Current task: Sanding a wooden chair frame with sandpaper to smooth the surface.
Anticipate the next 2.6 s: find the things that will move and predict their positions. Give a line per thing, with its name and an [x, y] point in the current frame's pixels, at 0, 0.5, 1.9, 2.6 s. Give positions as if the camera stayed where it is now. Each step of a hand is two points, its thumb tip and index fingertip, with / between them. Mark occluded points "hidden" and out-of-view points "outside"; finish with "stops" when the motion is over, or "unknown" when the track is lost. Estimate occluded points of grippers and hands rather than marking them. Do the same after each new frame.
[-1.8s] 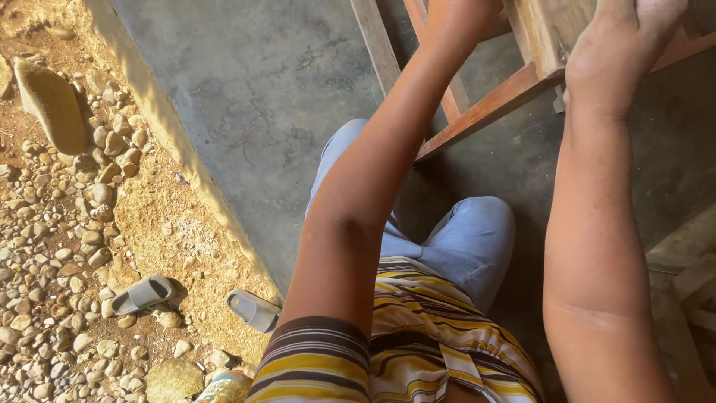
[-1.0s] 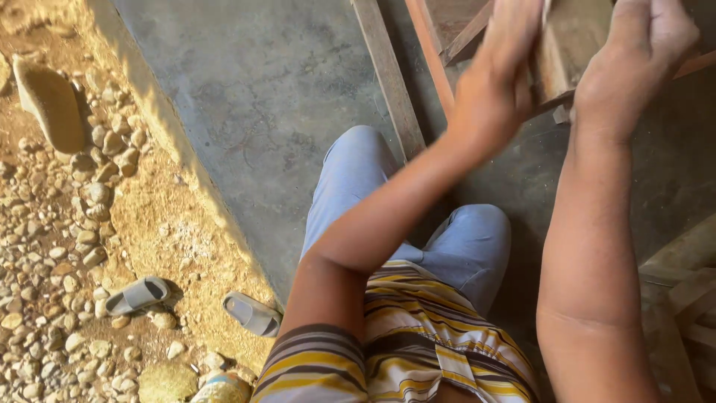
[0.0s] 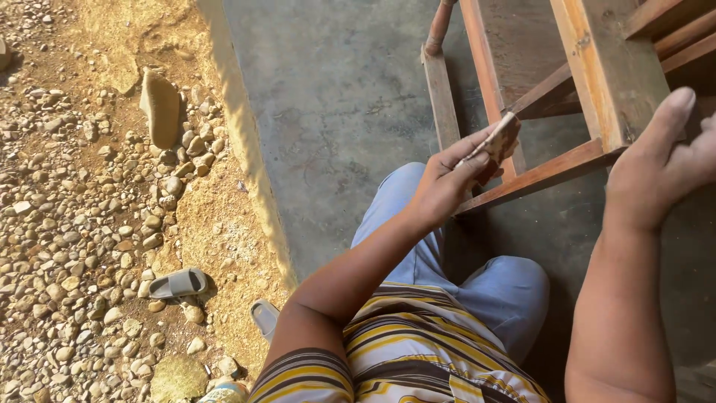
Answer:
folded piece of sandpaper: [496, 139] [510, 152] [508, 87] outside
left hand: [485, 161]/[503, 129] [489, 168]/[508, 141] [514, 92]/[510, 76] outside
right hand: [687, 98]/[687, 111] [533, 164]/[543, 143] [702, 90]/[699, 81] [616, 75]/[628, 56]

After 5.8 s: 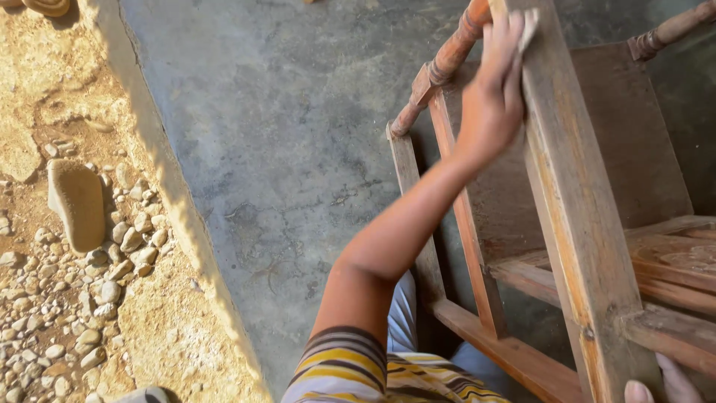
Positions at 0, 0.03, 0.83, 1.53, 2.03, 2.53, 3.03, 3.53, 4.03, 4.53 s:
folded piece of sandpaper: [526, 29] [519, 11] [572, 299] [565, 199] [577, 315] [578, 326] [580, 336] [581, 346] [566, 384] outside
left hand: [518, 64]/[517, 30] [516, 40]/[515, 16] [537, 301]/[572, 274] [558, 238]/[563, 203] [558, 319]/[579, 301] [543, 233]/[547, 219] [547, 220]/[562, 203] [561, 363]/[590, 353] [544, 398]/[562, 396] outside/[581, 385]

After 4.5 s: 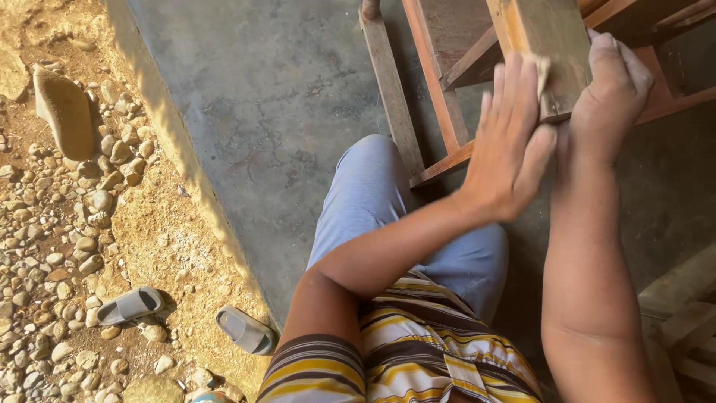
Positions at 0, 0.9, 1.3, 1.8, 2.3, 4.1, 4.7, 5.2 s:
folded piece of sandpaper: [538, 74] hidden hidden [547, 53] hidden [413, 106] [431, 100] [490, 84]
right hand: [606, 45]/[577, 33] [608, 69]/[585, 46] [609, 78]/[591, 62] [602, 75]/[585, 69] [591, 79]/[575, 70] unknown

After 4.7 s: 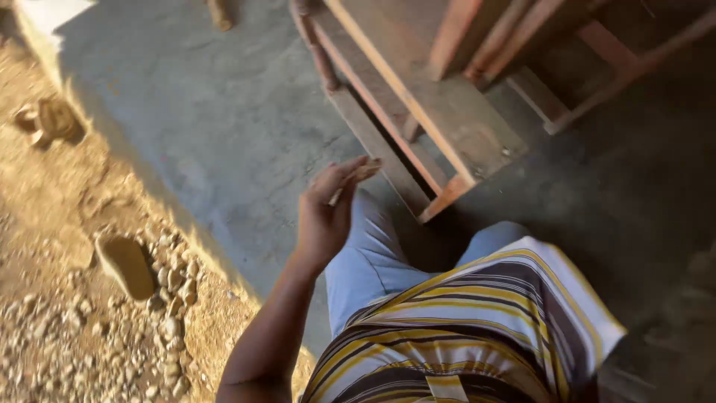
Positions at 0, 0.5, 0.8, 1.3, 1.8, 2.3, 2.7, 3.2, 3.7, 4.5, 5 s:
folded piece of sandpaper: [358, 177] [401, 144] [384, 140] [364, 115] [345, 91] [348, 26] [360, 40] [413, 79] [377, 86] [400, 141] [412, 142]
left hand: [355, 178]/[365, 158] [394, 142]/[419, 146] [386, 142]/[403, 147] [379, 86]/[381, 53] [365, 103]/[335, 64] [355, 40]/[328, 14] [366, 50]/[335, 17] [424, 102]/[399, 60] [403, 120]/[374, 85] [427, 170]/[401, 138] [431, 163]/[400, 131]

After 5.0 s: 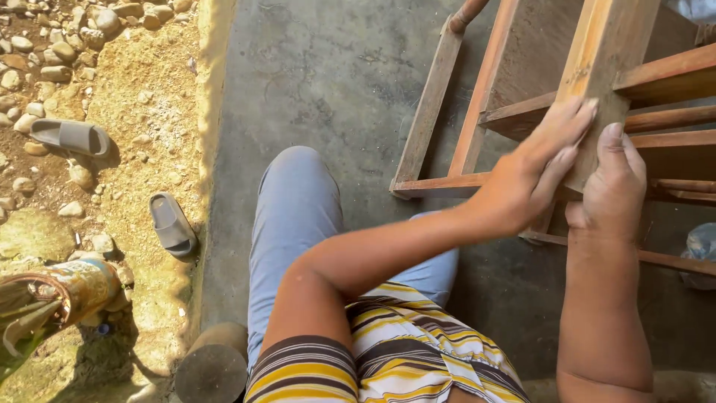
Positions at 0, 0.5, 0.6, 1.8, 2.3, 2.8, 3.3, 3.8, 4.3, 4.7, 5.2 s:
folded piece of sandpaper: [586, 121] [589, 110] [600, 79] hidden hidden hidden [630, 123] [603, 146] [580, 165] [576, 166] [540, 171]
left hand: [573, 149]/[591, 103] [584, 121]/[603, 72] [585, 103]/[604, 59] [607, 85]/[616, 76] [611, 89]/[611, 79] [603, 124]/[615, 108] [604, 156]/[610, 146] [543, 128]/[558, 103] [546, 213]/[558, 168] [547, 213]/[559, 172] [519, 214]/[533, 179]
right hand: [617, 131]/[593, 116] [643, 131]/[617, 125] [641, 130]/[611, 127] [629, 139]/[597, 136] [626, 144]/[594, 145] [673, 137]/[604, 112] [646, 161]/[610, 131] [654, 108]/[631, 99] [645, 113]/[632, 108] [641, 124]/[634, 118] [638, 121]/[632, 113]

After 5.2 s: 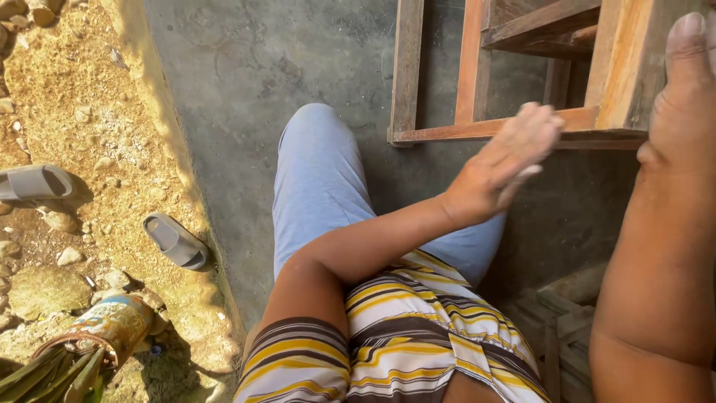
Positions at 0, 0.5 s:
folded piece of sandpaper: [558, 114] [517, 127]
left hand: [537, 168]/[551, 129] [519, 169]/[530, 130]

